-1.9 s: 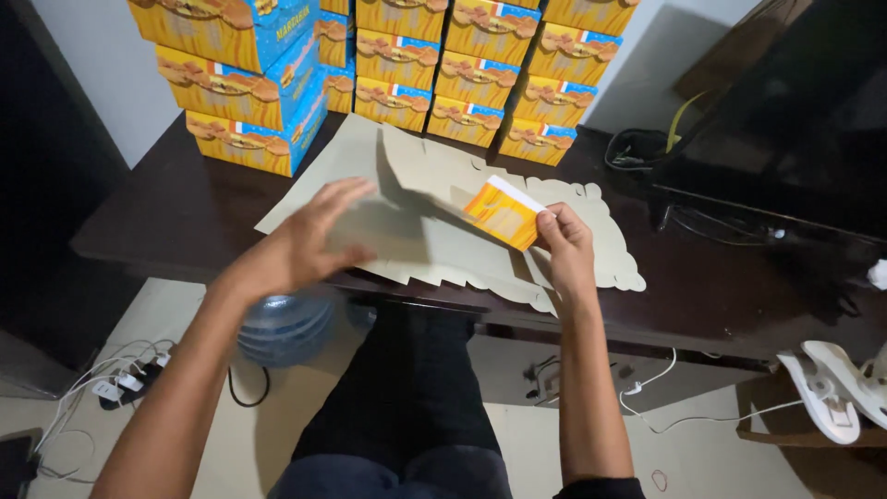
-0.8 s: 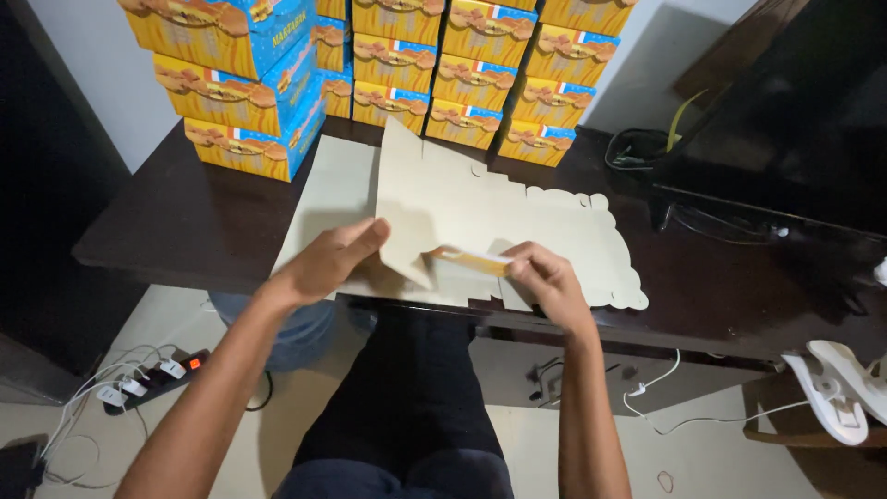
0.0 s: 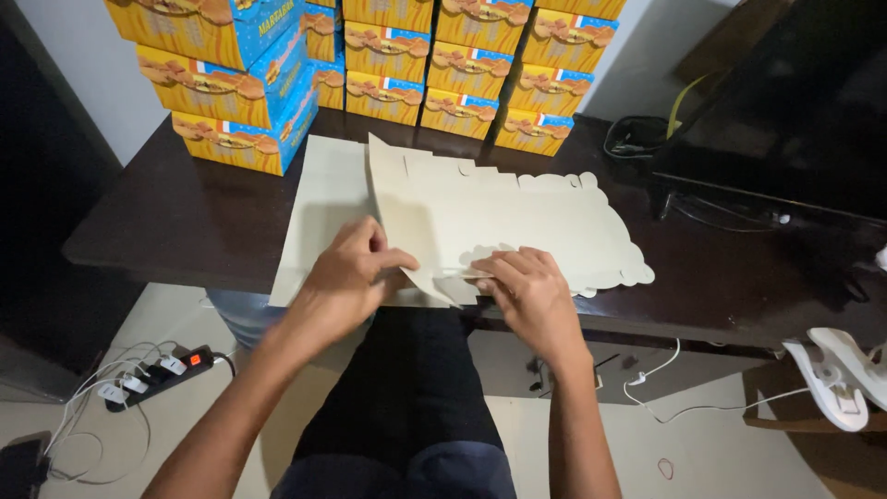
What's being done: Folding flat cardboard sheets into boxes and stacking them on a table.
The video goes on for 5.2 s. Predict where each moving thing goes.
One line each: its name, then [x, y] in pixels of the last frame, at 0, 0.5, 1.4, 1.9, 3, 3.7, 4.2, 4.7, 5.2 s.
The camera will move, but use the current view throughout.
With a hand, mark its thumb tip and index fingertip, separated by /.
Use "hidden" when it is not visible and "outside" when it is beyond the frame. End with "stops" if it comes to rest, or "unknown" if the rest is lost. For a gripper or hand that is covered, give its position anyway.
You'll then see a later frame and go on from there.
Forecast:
printed cardboard box blank: [492, 229] [485, 225] [488, 215] [491, 218] [487, 207] stops
left hand: [401, 276]/[408, 274] [427, 273]/[432, 275] [459, 279]/[472, 266] [457, 263]/[487, 245] [437, 258]/[466, 231] [458, 274]/[467, 231] stops
right hand: [478, 279]/[473, 272] [486, 274]/[482, 274] [468, 291]/[464, 285] [477, 279]/[473, 275] [461, 255]/[457, 254] [460, 256]/[456, 256] stops

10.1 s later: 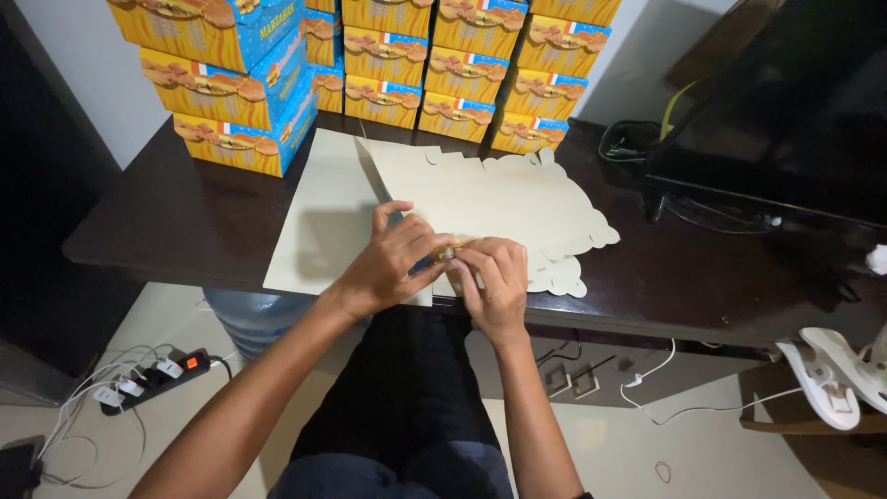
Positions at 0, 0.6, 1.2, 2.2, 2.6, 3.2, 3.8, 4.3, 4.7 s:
left hand: [457, 264]/[456, 240] [457, 259]/[457, 246] [448, 248]/[445, 244] [442, 239]/[438, 234] [443, 240]/[438, 235] [449, 250]/[446, 231] [443, 238]/[439, 229] [485, 245]/[484, 226] [466, 243]/[478, 243]
right hand: [454, 257]/[456, 252] [454, 256]/[470, 240] [457, 253]/[479, 230] [469, 244]/[476, 230] [468, 244]/[470, 234] [471, 244]/[473, 229] [510, 244]/[511, 228] [533, 280]/[526, 256] [514, 283]/[505, 274]

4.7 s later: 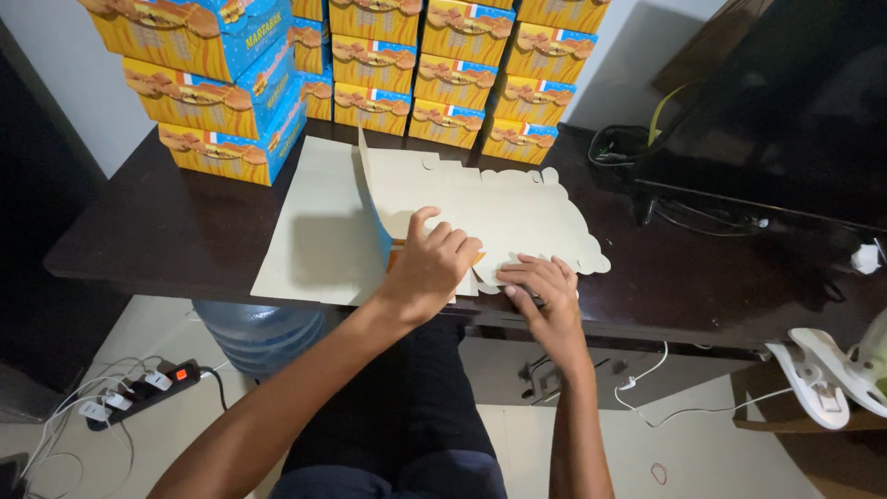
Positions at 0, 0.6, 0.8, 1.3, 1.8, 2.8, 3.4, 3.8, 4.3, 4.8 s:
printed cardboard box blank: [473, 219] [484, 215] [483, 206] [468, 190] [463, 188] [457, 189] [446, 192] [446, 194] [447, 197] [451, 200]
left hand: [458, 250]/[470, 250] [438, 264]/[468, 268] [437, 261]/[466, 247] [440, 237]/[466, 239] [451, 256]/[469, 249] [445, 247]/[456, 246] [451, 258]/[462, 251] [454, 252]/[474, 253] [461, 261]/[483, 244] [472, 290]/[469, 263]
right hand: [506, 289]/[497, 280] [481, 256]/[483, 256] [478, 252]/[475, 259] [465, 262]/[470, 273] [461, 253]/[460, 267] [455, 266]/[442, 268] [458, 284]/[453, 278] [470, 275]/[457, 277] [474, 276]/[463, 282] [475, 279]/[493, 277]

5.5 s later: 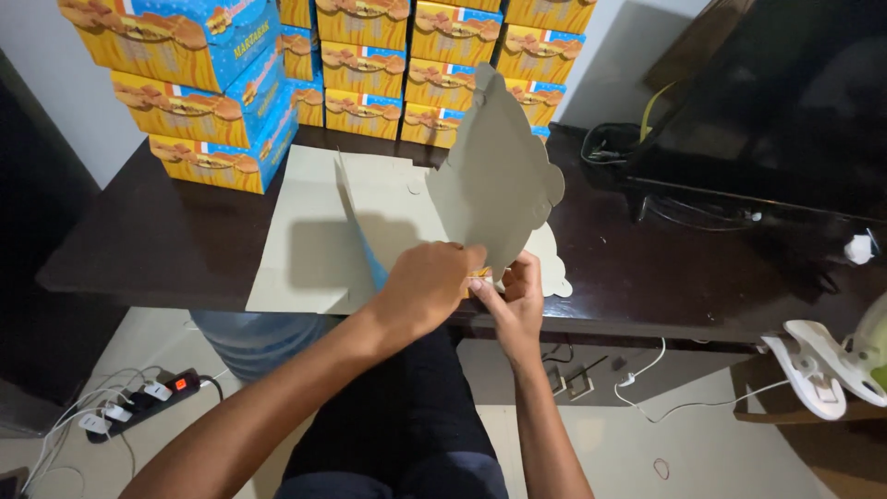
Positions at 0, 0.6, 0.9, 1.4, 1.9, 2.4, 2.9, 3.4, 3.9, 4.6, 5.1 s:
printed cardboard box blank: [452, 204] [444, 202] [446, 202] [444, 203] [439, 204] [456, 208] [466, 210] [451, 205] [449, 220] [427, 225] [434, 227]
left hand: [474, 280]/[465, 268] [465, 281]/[463, 268] [465, 285]/[470, 269] [467, 278]/[469, 271] [473, 274]/[474, 267] [533, 259]/[514, 230] [430, 228]/[443, 243] [355, 231]/[362, 219] [460, 298]/[457, 294] [417, 356]/[446, 313] [436, 322]/[435, 309]
right hand: [472, 281]/[503, 250] [460, 290]/[486, 255] [468, 286]/[489, 255] [468, 284]/[489, 253] [476, 283]/[492, 263] [456, 300]/[542, 245] [442, 301]/[560, 246] [509, 295]/[598, 270] [460, 321]/[488, 282] [489, 288]/[494, 260] [484, 330]/[495, 290]

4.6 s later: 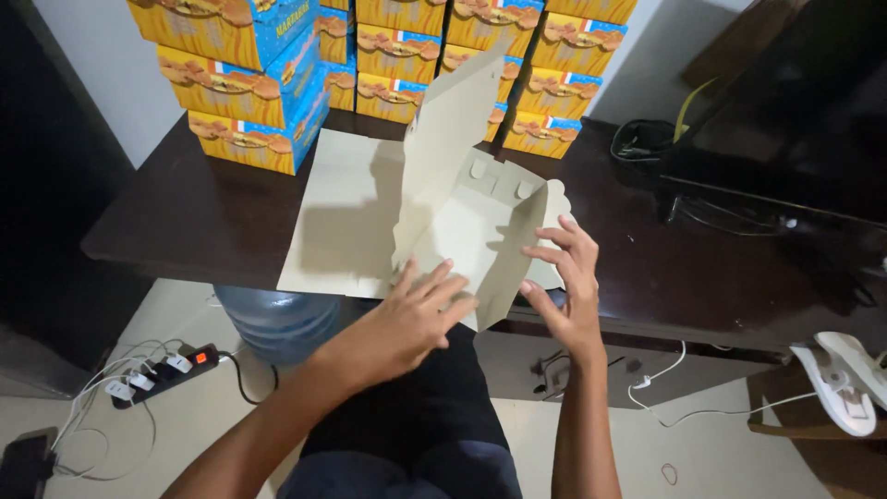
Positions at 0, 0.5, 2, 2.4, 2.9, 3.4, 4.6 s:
printed cardboard box blank: [457, 215] [464, 217] [456, 209] [459, 206] [461, 194] [460, 191] [448, 203]
left hand: [441, 345]/[472, 303] [460, 312]/[460, 299] [436, 303]/[445, 290] [427, 242]/[423, 258] [467, 230]/[464, 233] [501, 246]/[514, 234] [499, 266]/[513, 254]
right hand: [520, 281]/[525, 253] [512, 323]/[527, 283] [452, 318]/[475, 285] [464, 303]/[468, 298] [466, 302]/[468, 291] [494, 286]/[488, 290] [512, 267]/[507, 272]

